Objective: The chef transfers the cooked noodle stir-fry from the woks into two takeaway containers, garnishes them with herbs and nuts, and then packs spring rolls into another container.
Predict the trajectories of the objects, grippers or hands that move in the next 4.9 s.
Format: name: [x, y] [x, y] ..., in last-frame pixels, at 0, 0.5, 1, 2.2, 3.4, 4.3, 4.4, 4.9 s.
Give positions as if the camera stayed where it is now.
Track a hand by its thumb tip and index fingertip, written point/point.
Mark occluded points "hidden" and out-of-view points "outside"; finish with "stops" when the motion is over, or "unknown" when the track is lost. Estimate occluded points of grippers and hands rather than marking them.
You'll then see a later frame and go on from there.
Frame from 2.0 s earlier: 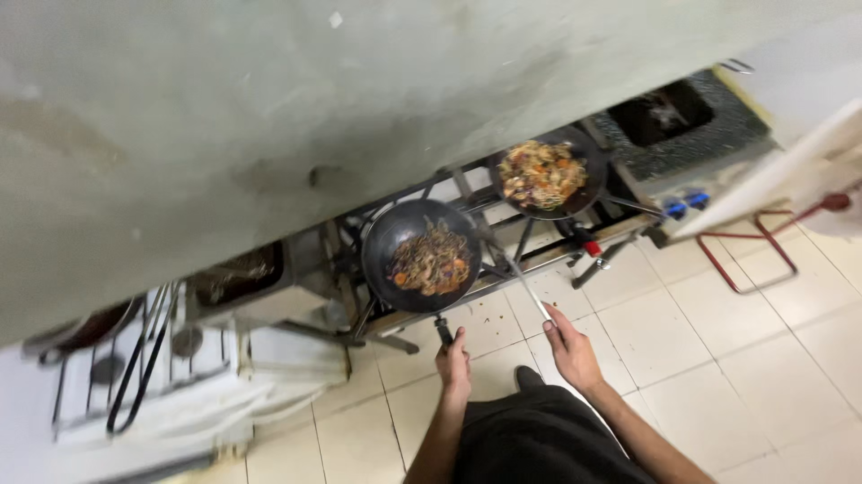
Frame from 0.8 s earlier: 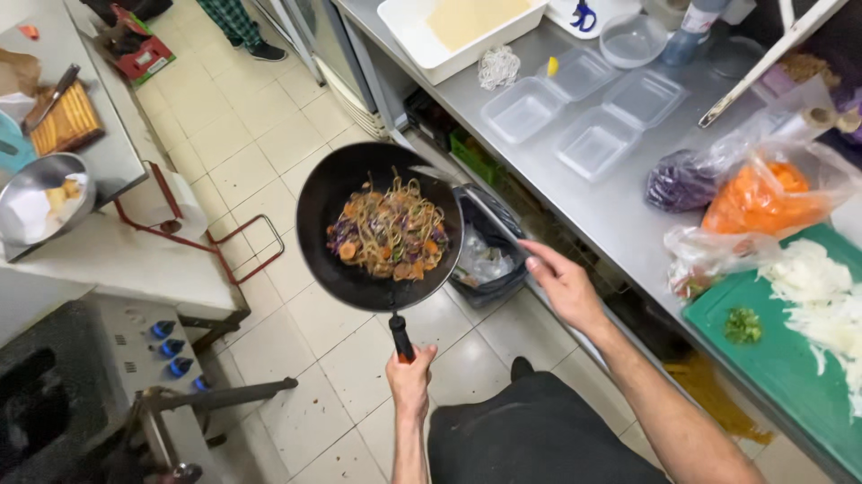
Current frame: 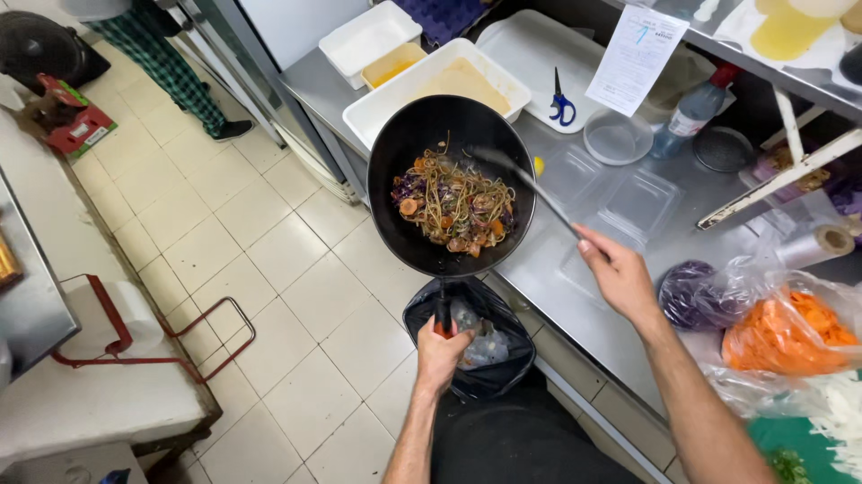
black wok with red-black handle: [451, 186] [463, 174] [457, 170] [462, 167] [462, 173] [469, 171] [468, 175] [462, 170]
long metal slotted spoon: [531, 184] [514, 154] [478, 217] [507, 255] [538, 261] [522, 267] [530, 271] [546, 267]
portion of darker noodle stir-fry: [454, 199] [465, 196] [478, 187] [474, 184] [482, 189] [493, 195] [494, 199] [496, 202]
left hand: [472, 333]/[458, 333] [484, 324]/[471, 324] [484, 311]/[472, 312] [473, 311]/[461, 308] [451, 305]/[440, 305] [461, 303]/[452, 303] [459, 306]/[450, 305] [448, 300]/[441, 300]
right hand: [583, 244]/[575, 225] [570, 204]/[558, 187] [513, 268]/[499, 256] [564, 290]/[541, 282] [588, 300]/[568, 290] [561, 307]/[539, 289] [574, 308]/[548, 290] [603, 304]/[584, 293]

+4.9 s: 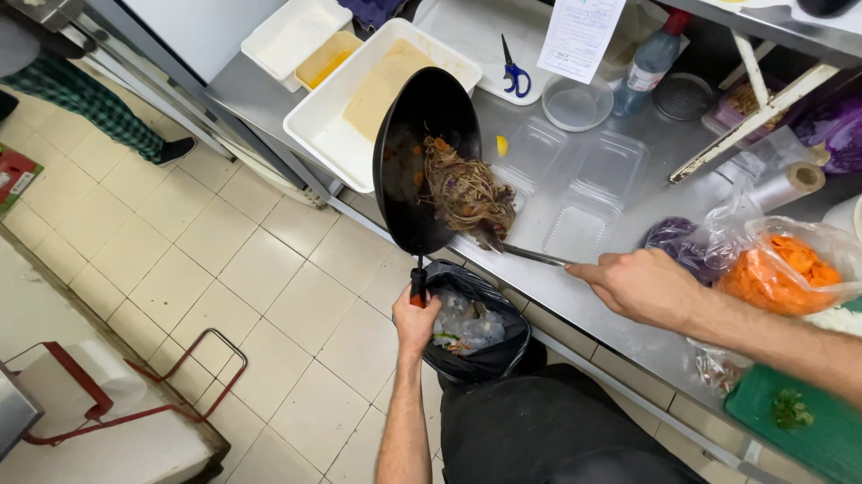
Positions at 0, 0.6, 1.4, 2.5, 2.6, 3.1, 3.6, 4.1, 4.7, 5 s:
black wok with red-black handle: [426, 161] [430, 157] [431, 159] [434, 156] [433, 155] [418, 173] [415, 178] [420, 175] [421, 170] [426, 164]
long metal slotted spoon: [531, 254] [540, 244] [521, 247] [536, 257] [544, 260] [563, 191] [552, 224] [558, 202] [562, 228] [554, 202]
left hand: [436, 299]/[429, 301] [433, 296]/[424, 300] [442, 298]/[434, 299] [420, 303]/[414, 304] [418, 302]/[412, 304] [424, 317]/[415, 323] [427, 322]/[419, 326] [427, 321]/[418, 325] [427, 318]/[418, 321] [427, 313]/[419, 316]
right hand: [595, 284]/[574, 274] [604, 271]/[587, 259] [586, 279]/[564, 268] [578, 297]/[567, 285] [590, 302]/[576, 287] [597, 232]/[588, 218] [588, 265]/[577, 251] [592, 246]/[583, 228] [603, 275]/[593, 260] [605, 262]/[591, 241]

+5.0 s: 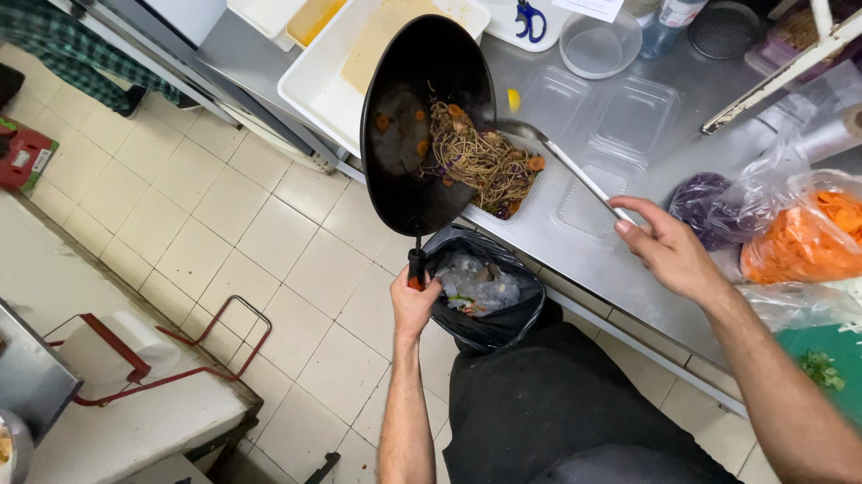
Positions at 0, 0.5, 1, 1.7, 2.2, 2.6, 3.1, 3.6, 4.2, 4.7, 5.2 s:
black wok with red-black handle: [427, 125] [447, 103] [443, 107] [435, 109] [435, 105] [437, 102] [437, 102] [429, 105] [427, 106] [437, 106] [434, 111]
long metal slotted spoon: [566, 161] [566, 180] [554, 192] [573, 171] [552, 134] [567, 148] [541, 183] [477, 159] [478, 182] [489, 178] [479, 178]
portion of darker noodle stir-fry: [482, 159] [489, 155] [487, 163] [487, 163] [490, 160] [496, 168] [499, 181] stops
left hand: [435, 283]/[426, 286] [450, 259]/[443, 260] [449, 262]/[441, 263] [446, 269]/[438, 268] [451, 266]/[444, 266] stops
right hand: [620, 226]/[606, 203] [615, 223]/[602, 205] [596, 235]/[585, 214] [612, 232]/[605, 213] [596, 193]/[586, 173] [613, 200]/[603, 181] [582, 226]/[569, 203] [511, 233]/[499, 215] [504, 241]/[508, 238] [518, 233]/[523, 229] [503, 236]/[506, 235]

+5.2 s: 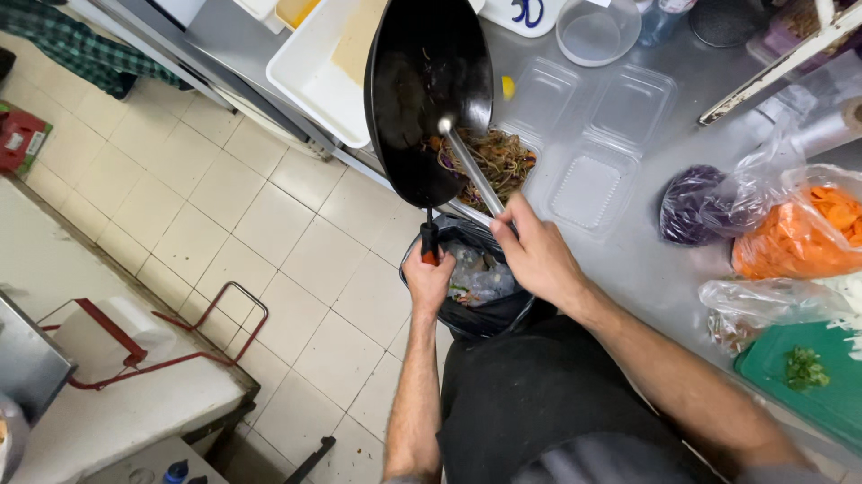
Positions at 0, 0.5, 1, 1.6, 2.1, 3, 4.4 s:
black wok with red-black handle: [427, 94] [432, 97] [424, 104] [429, 118] [427, 116] [421, 119] [473, 103]
long metal slotted spoon: [470, 165] [500, 215] [521, 226] [538, 188] [554, 199] [539, 239] [529, 235]
left hand: [448, 254]/[441, 256] [450, 256]/[443, 258] [435, 252]/[430, 255] [446, 276]/[442, 282] [439, 271]/[433, 275] [427, 275]/[422, 278] [447, 275]/[445, 275]
right hand: [494, 226]/[497, 224] [541, 278]/[542, 279] [560, 290]/[562, 288] [565, 245]/[569, 246] [585, 266]/[591, 265] [599, 301]/[603, 297] [570, 306]/[572, 310]

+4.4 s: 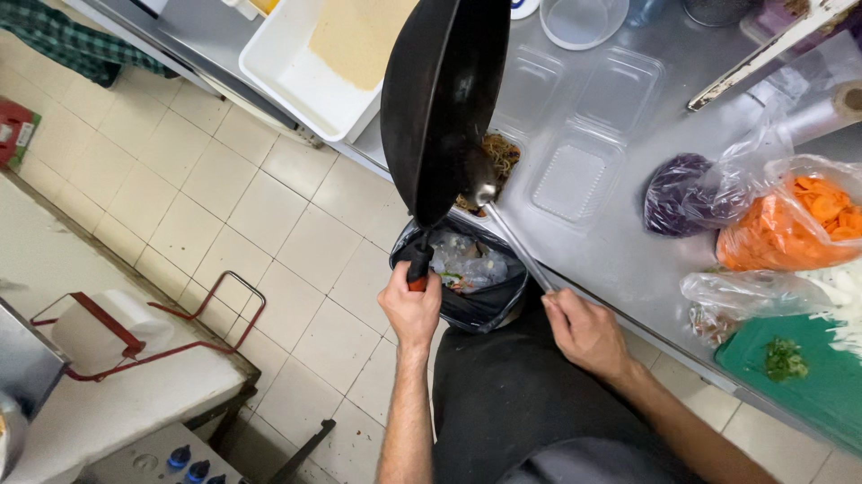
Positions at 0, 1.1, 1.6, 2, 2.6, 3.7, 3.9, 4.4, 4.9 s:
black wok with red-black handle: [444, 101] [417, 71] [161, 398] outside outside outside stops
long metal slotted spoon: [509, 234] [559, 206] [512, 200] [481, 192] outside [240, 455] outside outside outside
left hand: [426, 275]/[424, 275] [422, 237]/[413, 256] [320, 432]/[328, 465] outside outside outside outside outside outside
right hand: [549, 306]/[551, 310] [605, 266]/[606, 271] [569, 239]/[577, 235] [541, 285]/[563, 251] outside [300, 467]/[310, 454] outside outside outside

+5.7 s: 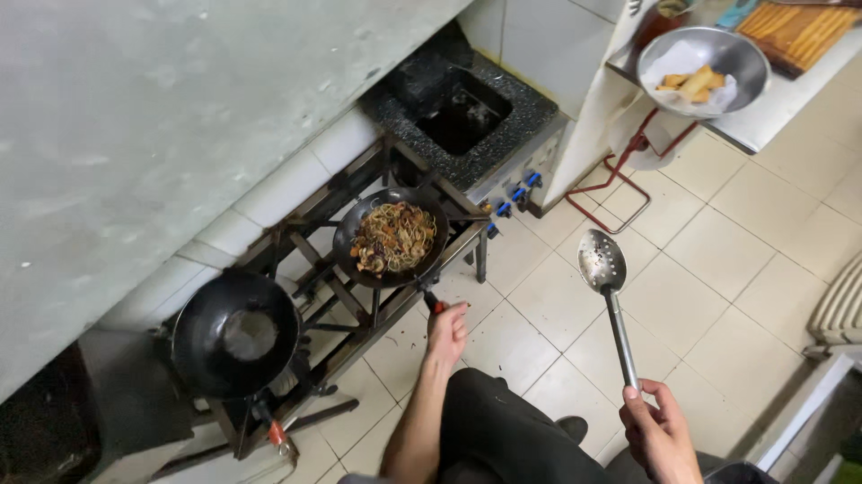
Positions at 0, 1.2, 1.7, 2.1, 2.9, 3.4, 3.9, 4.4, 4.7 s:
black wok with red-black handle: [391, 237] outside outside outside outside outside outside outside outside
long metal slotted spoon: [614, 315] outside outside outside outside outside outside outside outside
portion of lighter noodle stir-fry: [393, 238] outside outside outside outside outside outside outside outside
left hand: [466, 305]/[445, 314] outside outside outside outside outside outside outside outside
right hand: [629, 388]/[627, 395] outside outside outside outside outside outside outside outside

